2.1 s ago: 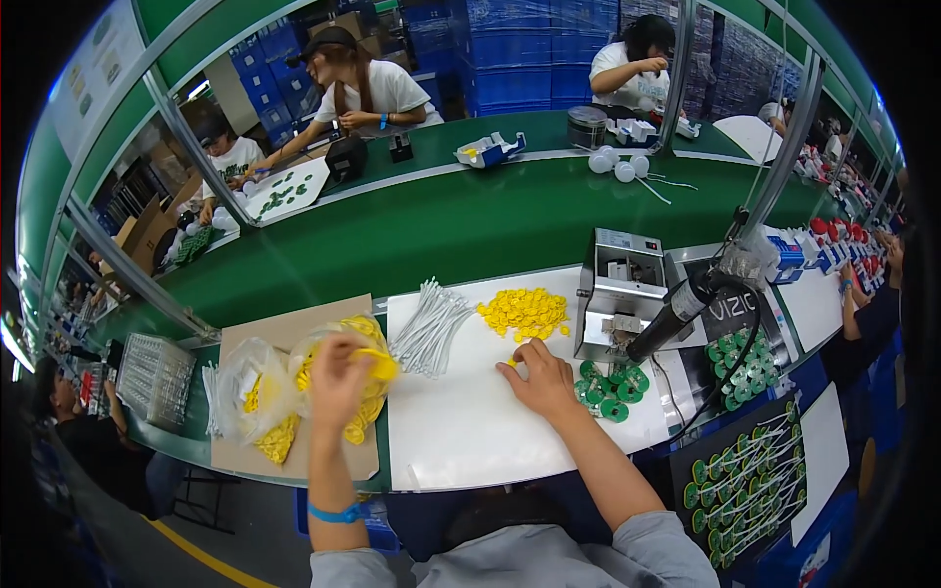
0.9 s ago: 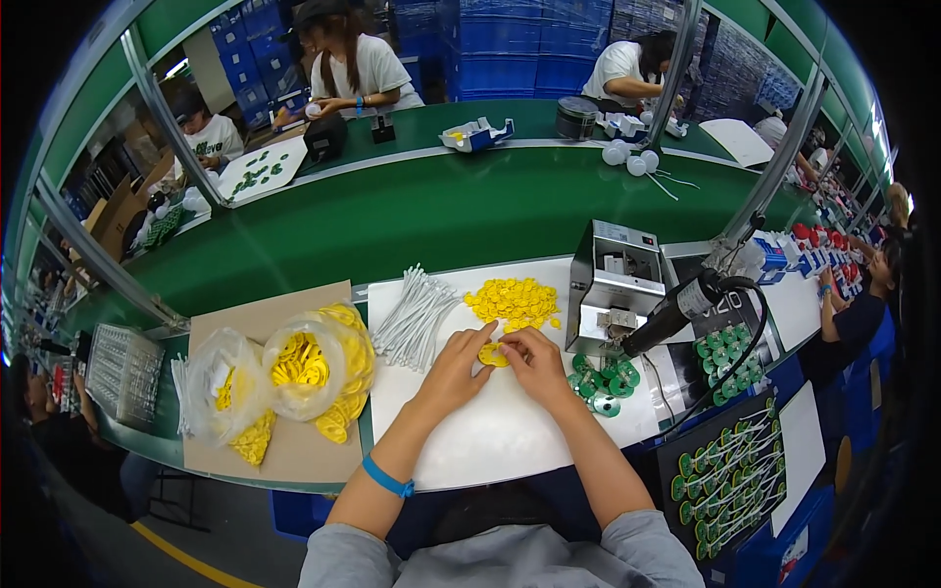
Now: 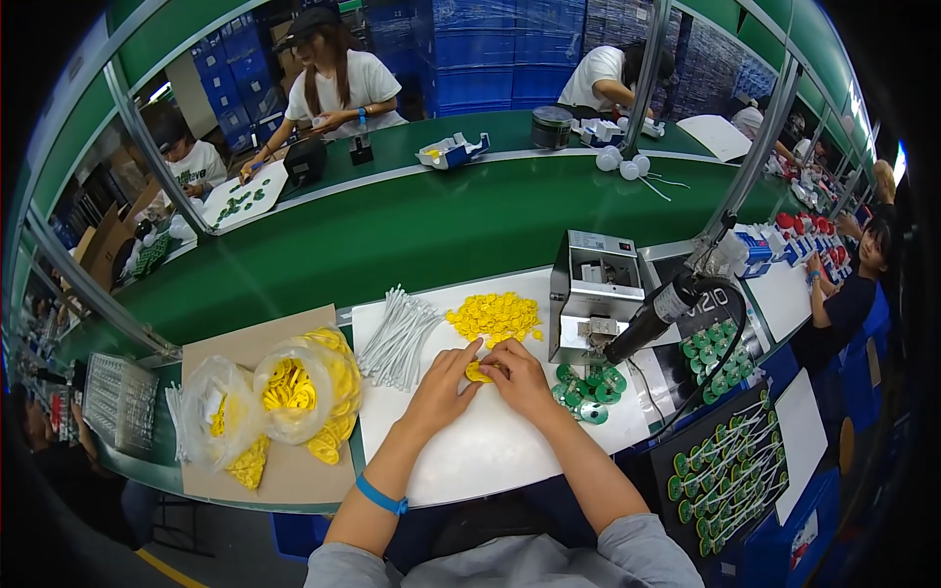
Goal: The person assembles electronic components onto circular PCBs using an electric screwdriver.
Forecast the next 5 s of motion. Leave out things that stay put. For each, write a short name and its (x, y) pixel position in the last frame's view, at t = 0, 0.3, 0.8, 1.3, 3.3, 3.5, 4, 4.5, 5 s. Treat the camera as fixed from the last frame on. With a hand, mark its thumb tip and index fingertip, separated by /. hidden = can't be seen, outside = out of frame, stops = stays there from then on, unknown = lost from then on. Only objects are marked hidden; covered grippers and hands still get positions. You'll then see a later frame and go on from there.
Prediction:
yellow plastic disc: (478, 372) (479, 371) (486, 372) (511, 375) (477, 373) (481, 371) (486, 375) (488, 377) (494, 377)
round green circuit board: hidden hidden hidden hidden (480, 381) (482, 379) (489, 382) (493, 385) (499, 385)
left hand: (478, 385)/(480, 338) (479, 385)/(483, 340) (488, 386)/(489, 340) (516, 407)/(509, 350) (473, 383)/(473, 360) (470, 381)/(477, 372) (477, 385)/(484, 373) (479, 386)/(487, 376) (485, 386)/(492, 377)
right hand: (484, 369)/(486, 363) (486, 369)/(489, 363) (493, 365)/(500, 358) (524, 363)/(528, 360) (487, 375)/(492, 376) (487, 375)/(492, 374) (498, 371)/(504, 376) (502, 375)/(509, 377) (509, 374)/(514, 376)

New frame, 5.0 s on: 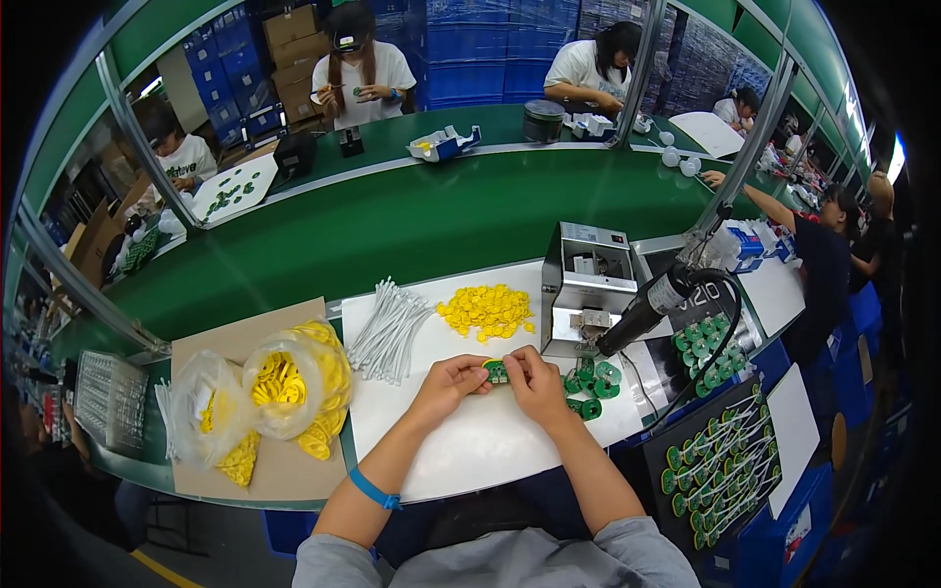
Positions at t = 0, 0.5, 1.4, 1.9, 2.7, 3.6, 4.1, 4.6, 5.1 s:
round green circuit board: (497, 372) (497, 366) (487, 367) (485, 367) (487, 368) (548, 368) (532, 362) (523, 361) (521, 360)
black electric screwdriver: (653, 304) (653, 304) (653, 304) (653, 304) (653, 304) (653, 304) (649, 292) (629, 298) (639, 292)
left hand: (483, 373)/(490, 364) (483, 368)/(492, 358) (475, 366)/(484, 359) (472, 366)/(481, 358) (476, 363)/(482, 360) (547, 377)/(547, 361) (532, 370)/(529, 356) (523, 371)/(521, 355) (520, 370)/(518, 355)
right hand: (507, 360)/(512, 362) (506, 356)/(513, 359) (498, 356)/(505, 361) (494, 357)/(500, 361) (494, 356)/(500, 361) (561, 346)/(566, 355) (653, 302)/(687, 280) (639, 290)/(613, 276) (620, 274)/(629, 265)

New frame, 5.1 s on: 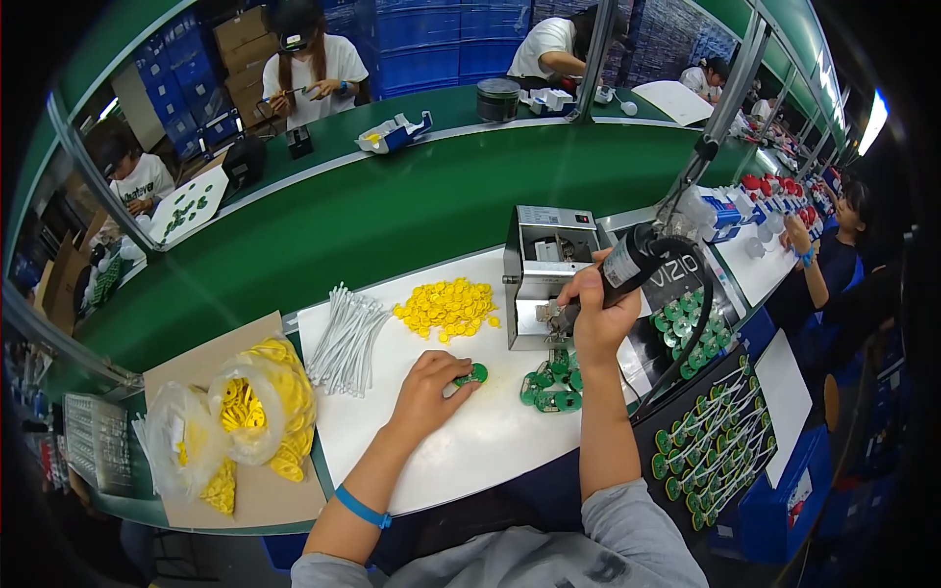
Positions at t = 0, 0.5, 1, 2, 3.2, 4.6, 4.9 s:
round green circuit board: (473, 375) (456, 378) (444, 380) (473, 382) (409, 386) hidden (389, 434)
black electric screwdriver: (610, 276) (561, 312) (530, 321) (589, 289) (494, 317) (633, 296) (633, 296)
left hand: (473, 386)/(469, 369) (457, 387)/(452, 371) (445, 391)/(441, 373) (476, 394)/(472, 377) (421, 401)/(404, 362) (376, 438)/(370, 408) (398, 444)/(400, 414)
right hand: (581, 270)/(593, 257) (505, 317)/(509, 293) (464, 330)/(474, 307) (578, 301)/(564, 277) (391, 341)/(406, 314) (293, 402)/(291, 374) (297, 344)/(303, 329)

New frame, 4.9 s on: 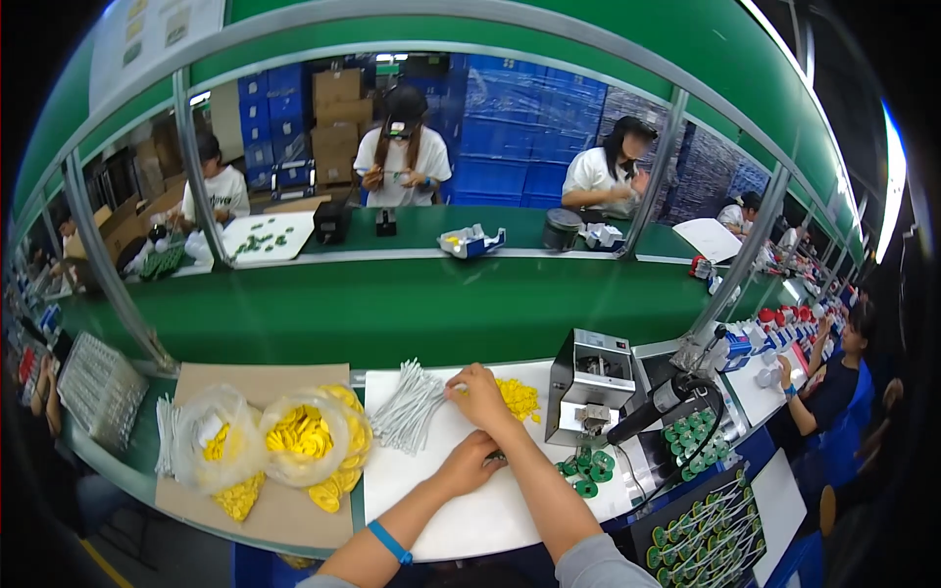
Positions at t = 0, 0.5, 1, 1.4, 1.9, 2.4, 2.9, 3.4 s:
yellow plastic disc: hidden hidden (480, 399) (480, 402) (492, 401) (514, 406) (519, 418) (540, 404)
round green circuit board: (497, 457) (491, 430) (485, 402) (485, 403) (496, 404) (519, 409) (521, 422) (538, 405)
white connector cable: hidden (486, 428) (504, 401) (497, 407) (506, 406) (517, 387) (529, 366) (542, 344)
left hand: (502, 464)/(508, 445) (535, 440)/(530, 409) (492, 411)/(483, 387) (489, 413)/(483, 387) (499, 415)/(495, 389) (518, 420)/(517, 392) (509, 415)/(522, 401) (518, 404)/(509, 389)
right hand: (446, 391)/(450, 383) (497, 429)/(493, 416) (509, 406)/(503, 389) (500, 410)/(503, 399) (512, 407)/(514, 399) (531, 413)/(529, 415) (520, 437)/(531, 440) (546, 410)/(551, 395)

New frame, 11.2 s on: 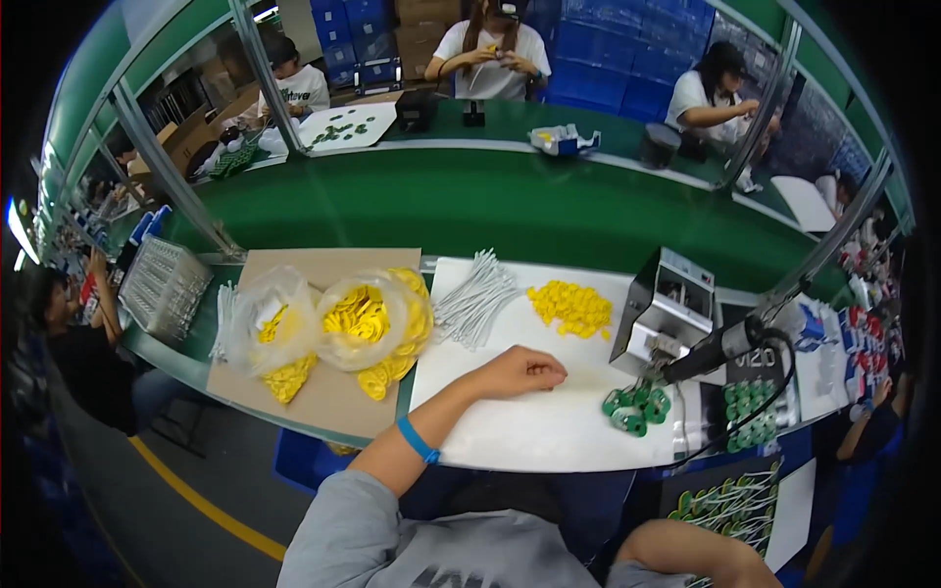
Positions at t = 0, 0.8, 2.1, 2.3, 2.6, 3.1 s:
left hand: (559, 382)/(564, 378) (315, 324)/(313, 311) (571, 357)/(580, 307) (567, 351)/(577, 303) (572, 352)/(583, 304) (582, 359)/(592, 320)

